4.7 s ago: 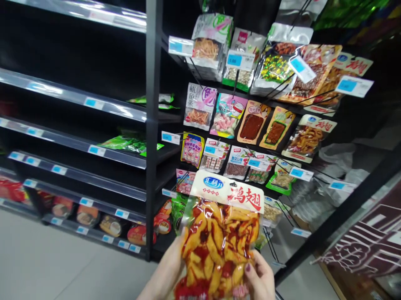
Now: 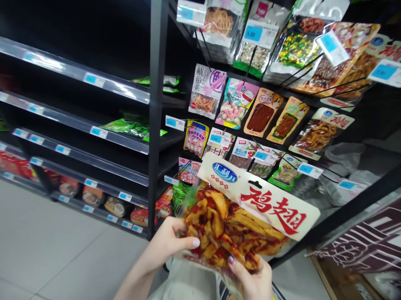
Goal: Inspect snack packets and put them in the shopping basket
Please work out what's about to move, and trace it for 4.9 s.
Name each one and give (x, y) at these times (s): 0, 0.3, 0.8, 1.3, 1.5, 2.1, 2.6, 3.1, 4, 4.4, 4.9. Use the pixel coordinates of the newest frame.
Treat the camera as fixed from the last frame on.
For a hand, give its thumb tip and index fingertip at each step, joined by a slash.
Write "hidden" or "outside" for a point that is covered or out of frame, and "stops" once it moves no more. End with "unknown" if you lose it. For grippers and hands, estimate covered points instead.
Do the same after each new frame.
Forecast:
chicken wing snack packet with cream header: (235, 227) (229, 229) (228, 229) (228, 230) (228, 229) (226, 227) (225, 226) (225, 227) (227, 229) stops
left hand: (202, 244)/(205, 240) (205, 245)/(210, 236) (207, 245)/(211, 233) (210, 247)/(213, 235) (209, 247)/(213, 234) (204, 245)/(208, 232) (201, 241)/(206, 230) (201, 241)/(206, 231) (203, 245)/(208, 232) (202, 242)/(208, 232) (204, 240)/(209, 229)
right hand: (230, 257)/(231, 256) (232, 255)/(230, 251) (249, 249)/(242, 246) (247, 246)/(241, 249) (246, 247)/(242, 253) (245, 248)/(240, 263) (243, 250)/(237, 267) (243, 249)/(237, 262) (246, 250)/(241, 268) stops

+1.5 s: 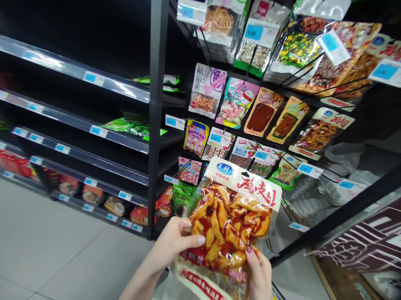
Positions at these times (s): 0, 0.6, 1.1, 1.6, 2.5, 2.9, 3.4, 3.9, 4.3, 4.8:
chicken wing snack packet with cream header: (227, 228) (226, 227) (225, 225) (224, 226) (227, 228) (228, 227) (229, 227) (232, 216) (213, 214) (223, 228)
left hand: (209, 246)/(212, 233) (203, 244)/(208, 231) (200, 241)/(206, 229) (200, 241)/(206, 230) (203, 244)/(208, 232) (202, 241)/(208, 231) (204, 239)/(209, 228) (229, 277)/(227, 217) (200, 235)/(207, 209) (193, 229)/(207, 219)
right hand: (246, 246)/(241, 253) (244, 247)/(239, 262) (242, 249)/(236, 267) (243, 248)/(236, 261) (245, 250)/(240, 267) (246, 249)/(240, 266) (248, 251)/(241, 266) (231, 249)/(231, 237) (200, 253)/(204, 235) (258, 252)/(260, 239)

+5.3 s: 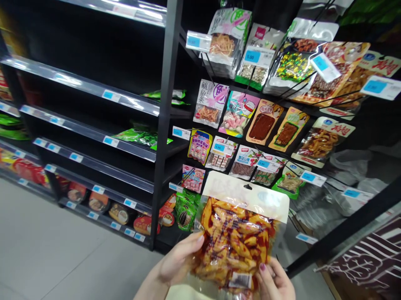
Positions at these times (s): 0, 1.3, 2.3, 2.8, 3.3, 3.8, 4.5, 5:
chicken wing snack packet with cream header: (233, 243) (240, 247) (228, 243) (230, 241) (220, 231) (219, 233) (229, 248) (222, 251)
left hand: (207, 238)/(218, 234) (225, 252)/(213, 277) (214, 229)/(212, 242) (211, 223)/(211, 229) (223, 264)/(223, 226) (201, 225)/(207, 219) (206, 227)/(214, 221) (200, 226)/(205, 219)
right hand: (261, 265)/(259, 259) (257, 258)/(256, 257) (249, 253)/(248, 252) (257, 254)/(256, 254) (221, 267)/(220, 249) (231, 261)/(232, 247) (253, 270)/(250, 255) (245, 261)/(244, 258)

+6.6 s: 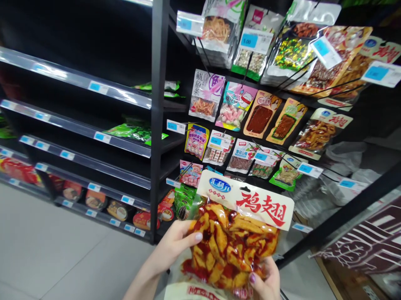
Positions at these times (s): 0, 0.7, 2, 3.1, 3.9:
left hand: (204, 235)/(210, 236) (205, 237)/(208, 244) (206, 237)/(203, 246) (209, 257)/(216, 236) (215, 250)/(220, 229)
right hand: (251, 272)/(252, 252) (251, 273)/(253, 252) (247, 262)/(247, 238) (247, 259)/(246, 243) (250, 251)/(250, 237)

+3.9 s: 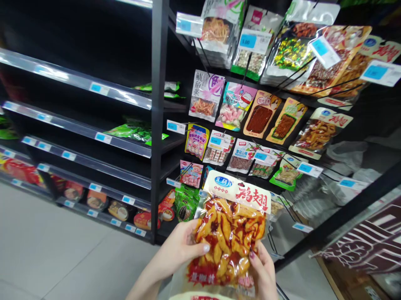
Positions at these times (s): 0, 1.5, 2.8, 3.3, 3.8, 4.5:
chicken wing snack packet with cream header: (227, 241) (229, 240) (226, 241) (237, 236) (244, 237) (228, 238)
left hand: (215, 248)/(220, 228) (214, 247)/(220, 226) (214, 242)/(218, 225) (210, 232)/(221, 215) (208, 233)/(218, 218) (203, 235)/(211, 220)
right hand: (250, 250)/(249, 236) (252, 253)/(252, 239) (251, 249)/(249, 240) (258, 250)/(261, 234) (257, 257)/(261, 241) (243, 261)/(248, 245)

